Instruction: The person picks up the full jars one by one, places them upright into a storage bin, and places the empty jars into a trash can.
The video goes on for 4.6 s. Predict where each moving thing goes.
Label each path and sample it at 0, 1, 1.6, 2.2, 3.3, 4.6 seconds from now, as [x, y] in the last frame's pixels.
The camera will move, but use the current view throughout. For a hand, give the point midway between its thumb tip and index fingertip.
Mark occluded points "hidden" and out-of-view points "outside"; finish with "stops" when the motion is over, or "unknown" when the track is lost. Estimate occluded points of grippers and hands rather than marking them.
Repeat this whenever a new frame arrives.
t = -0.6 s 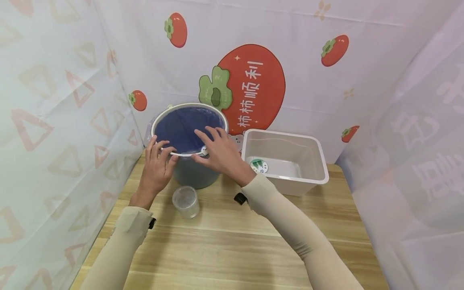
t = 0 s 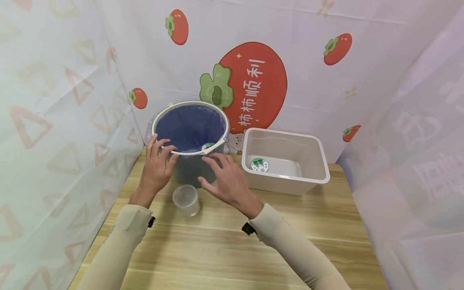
empty clear plastic jar: [187, 200] [187, 200] [186, 200] [188, 200] [208, 193] [202, 158]
right hand: [201, 169] [184, 198] [179, 201] [181, 201] [201, 194] [196, 152]

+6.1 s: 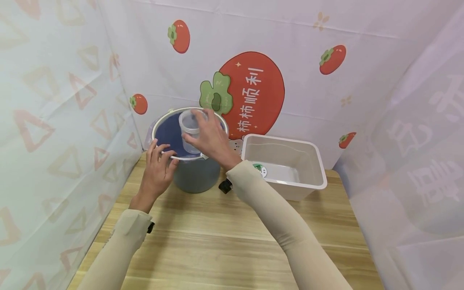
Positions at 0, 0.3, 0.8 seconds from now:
right hand: [186, 122] [184, 130] [185, 136]

